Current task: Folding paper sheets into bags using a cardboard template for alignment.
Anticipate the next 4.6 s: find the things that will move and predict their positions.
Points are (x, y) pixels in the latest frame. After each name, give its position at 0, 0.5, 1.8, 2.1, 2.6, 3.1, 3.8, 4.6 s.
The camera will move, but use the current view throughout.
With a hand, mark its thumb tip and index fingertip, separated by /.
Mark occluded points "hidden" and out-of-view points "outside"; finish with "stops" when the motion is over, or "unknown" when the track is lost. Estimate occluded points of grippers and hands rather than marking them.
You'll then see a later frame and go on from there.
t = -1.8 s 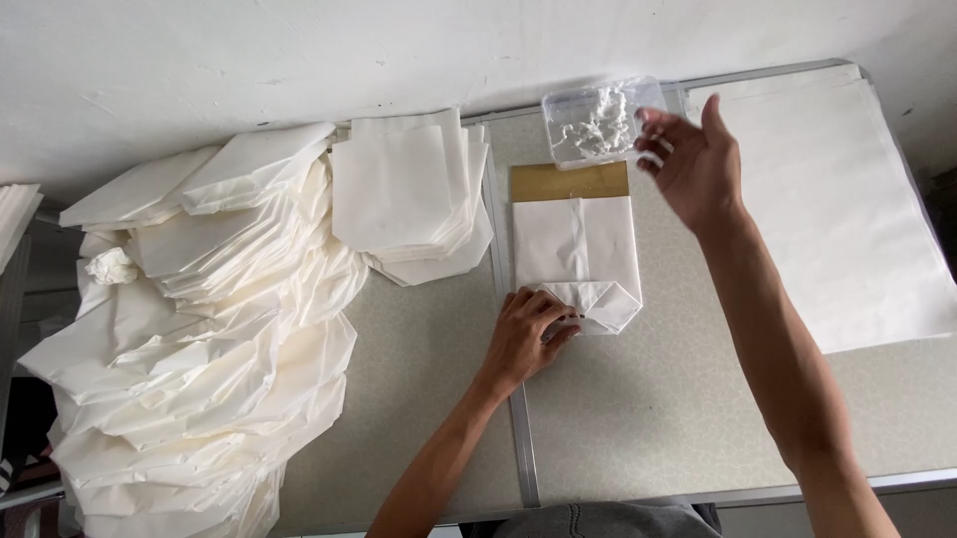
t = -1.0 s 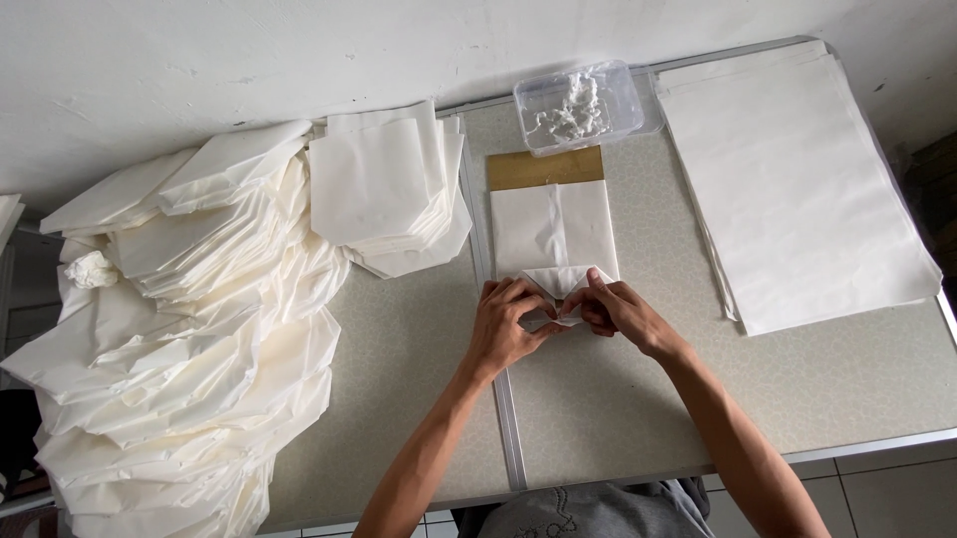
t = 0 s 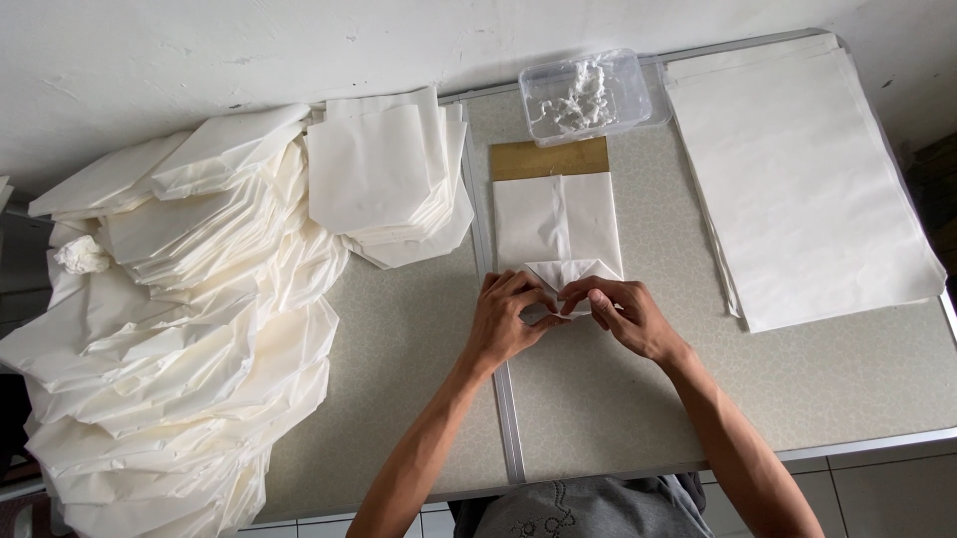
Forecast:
left hand: (565, 318)/(552, 311) (569, 311)/(552, 308) (555, 291)/(539, 266) (555, 291)/(541, 281) (557, 291)/(539, 280) (556, 298)/(547, 274) (557, 311)/(545, 257) (548, 316)/(547, 268)
right hand: (590, 289)/(561, 298) (585, 295)/(559, 289) (559, 291)/(578, 230) (561, 292)/(572, 235) (562, 306)/(571, 235) (565, 302)/(576, 230) (570, 310)/(580, 226) (561, 317)/(575, 227)

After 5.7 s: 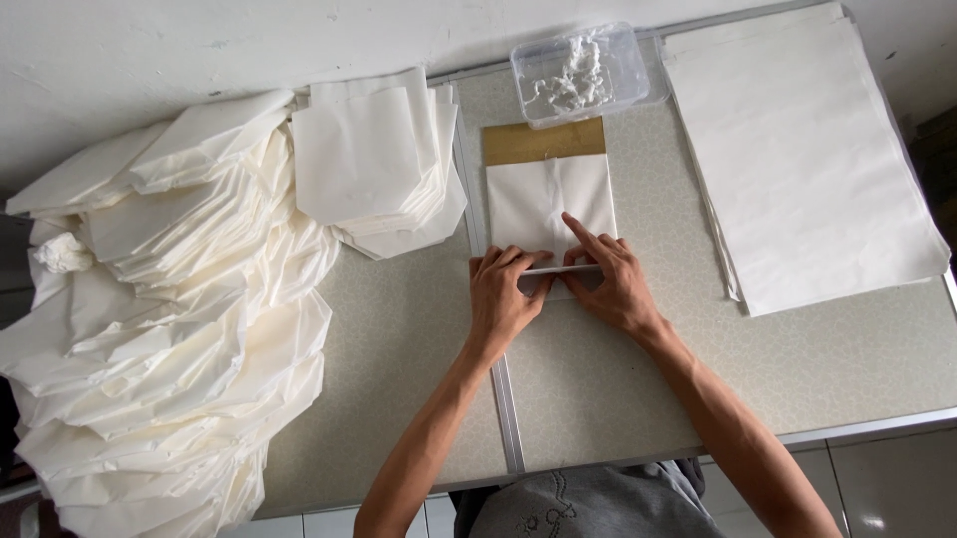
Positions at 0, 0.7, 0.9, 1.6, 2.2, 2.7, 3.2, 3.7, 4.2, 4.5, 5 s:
left hand: (555, 278)/(550, 260) (548, 276)/(557, 266) (549, 275)/(556, 265) (550, 270)/(556, 265) (553, 271)/(556, 256) (551, 273)/(556, 263) (554, 276)/(556, 249) (533, 301)/(545, 244) (554, 288)/(548, 231) (515, 283)/(516, 224) (493, 280)/(527, 249)
right hand: (566, 278)/(566, 217) (569, 279)/(564, 217) (569, 277)/(569, 211) (563, 272)/(560, 227) (560, 268)/(567, 215) (569, 278)/(568, 211) (564, 283)/(557, 223) (591, 298)/(577, 213) (559, 295)/(562, 218) (582, 295)/(580, 210) (618, 279)/(601, 205)

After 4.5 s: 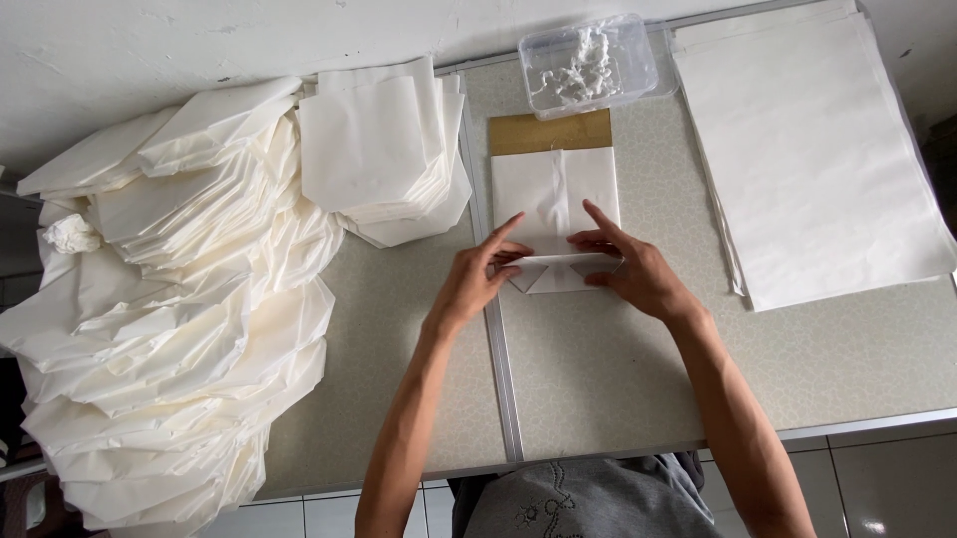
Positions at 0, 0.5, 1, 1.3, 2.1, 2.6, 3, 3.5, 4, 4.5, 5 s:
left hand: (519, 274)/(521, 215) (497, 270)/(532, 239) (501, 268)/(532, 252) (497, 284)/(533, 276) (566, 278)/(543, 239) (544, 294)/(551, 279) (549, 287)/(551, 292) (550, 290)/(548, 290) (568, 283)/(537, 232) (570, 305)/(533, 222) (579, 309)/(548, 240)
right hand: (586, 288)/(586, 202) (623, 272)/(606, 197) (628, 276)/(601, 206) (622, 280)/(591, 217) (578, 283)/(580, 217) (577, 286)/(581, 222) (573, 284)/(557, 262) (574, 291)/(558, 265) (569, 283)/(570, 219) (592, 254)/(628, 189) (620, 238)/(663, 191)

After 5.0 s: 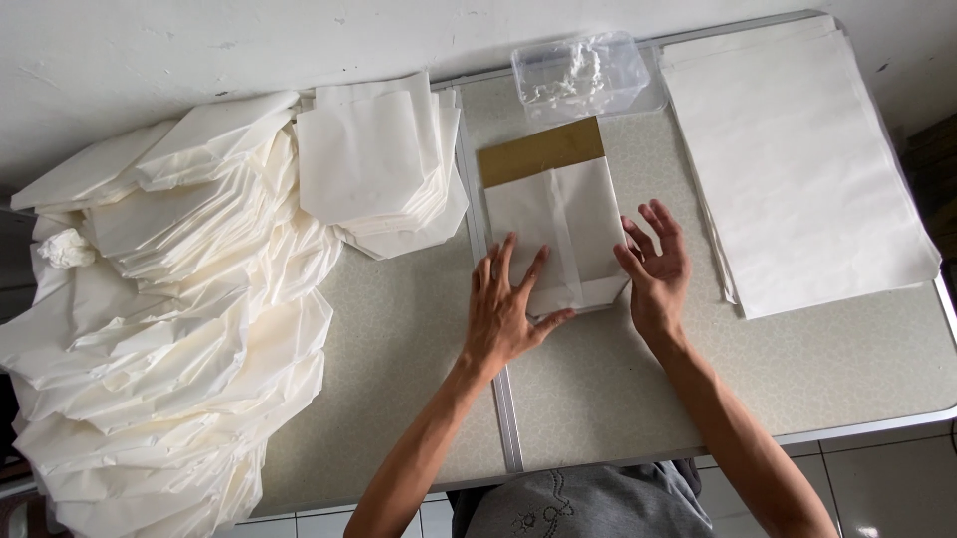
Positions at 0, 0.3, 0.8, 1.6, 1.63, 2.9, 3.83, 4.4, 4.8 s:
white paper bag: (556, 236) (558, 249) (539, 257) (558, 230) (557, 229) (558, 237) (771, 138) (541, 206) (537, 209)
brown cardboard template: (540, 152) (541, 163) (486, 177) (459, 227) (460, 229) (465, 251) (505, 215) (603, 205) (603, 205)
left hand: (576, 318)/(545, 250) (578, 327)/(546, 252) (453, 250)/(467, 238) (446, 247)/(445, 274) (451, 245)/(448, 271) (466, 245)/(461, 277) (460, 244)/(455, 251) (511, 263)/(534, 250) (539, 277)/(542, 258)
right hand: (616, 248)/(657, 202) (597, 267)/(648, 199) (602, 260)/(644, 196) (640, 205)/(662, 162) (642, 204)/(661, 162) (638, 207)/(690, 160) (822, 228)/(906, 236) (555, 286)/(618, 212) (574, 263)/(593, 234)

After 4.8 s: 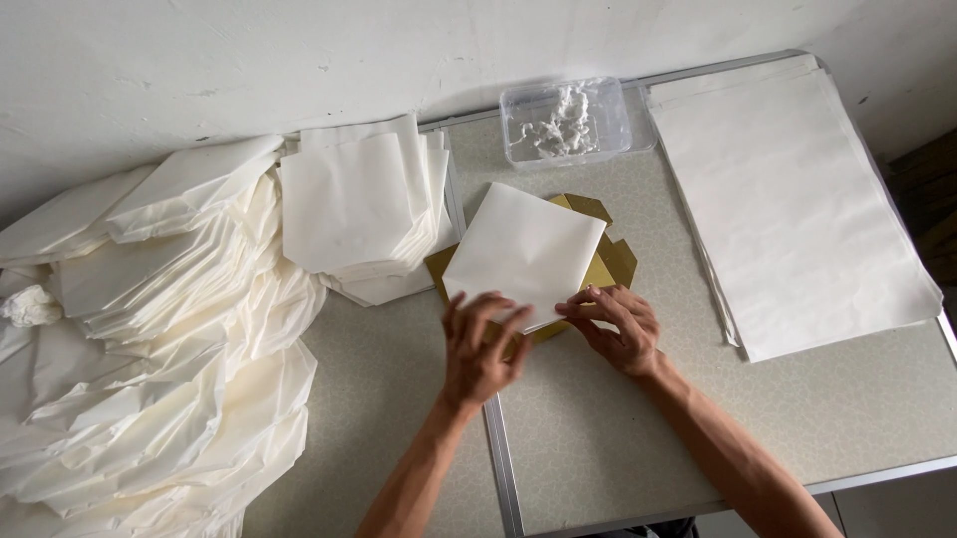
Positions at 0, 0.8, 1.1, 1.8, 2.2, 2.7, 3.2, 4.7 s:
white paper bag: (525, 257) (521, 254) (519, 255) (523, 263) (526, 258) (546, 256) (547, 254) (596, 280)
brown cardboard template: (601, 266) (601, 266) (601, 266) (601, 266) (601, 266) (601, 266) (601, 266) (491, 259)
left hand: (530, 326)/(532, 307) (542, 328)/(539, 327) (541, 330)/(538, 330) (529, 334)/(526, 330) (529, 328)/(530, 322) (530, 322)/(535, 320) (528, 328)/(535, 335) (521, 309)/(506, 272)
right hand: (566, 312)/(585, 285) (554, 322)/(567, 297) (558, 324)/(567, 297) (633, 250)/(669, 203) (571, 315)/(590, 296) (560, 326)/(560, 311) (563, 333)/(550, 328) (543, 320)/(532, 296)

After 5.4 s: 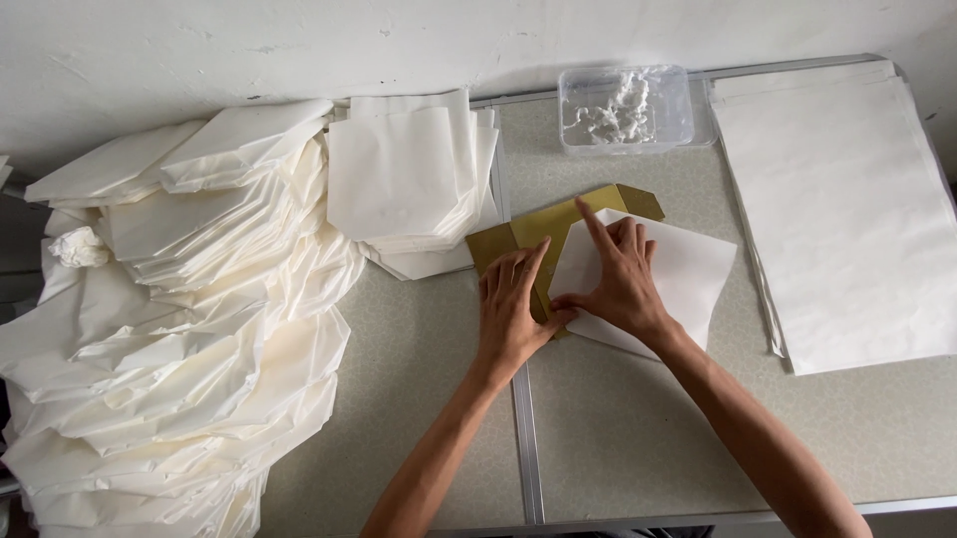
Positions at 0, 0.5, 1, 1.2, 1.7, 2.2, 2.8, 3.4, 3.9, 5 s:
left hand: (574, 316)/(545, 240) (575, 313)/(549, 238) (578, 314)/(550, 252) (578, 316)/(540, 233) (577, 314)/(547, 237) (576, 314)/(547, 234) (577, 313)/(544, 236) (576, 313)/(544, 234) (577, 313)/(544, 234) (576, 315)/(555, 260)
right hand: (550, 306)/(579, 203) (549, 264)/(606, 167) (555, 282)/(601, 188) (551, 286)/(596, 193) (572, 217)/(638, 150) (561, 286)/(623, 198) (595, 219)/(637, 167) (561, 257)/(594, 194) (599, 205)/(620, 176) (579, 248)/(599, 181)

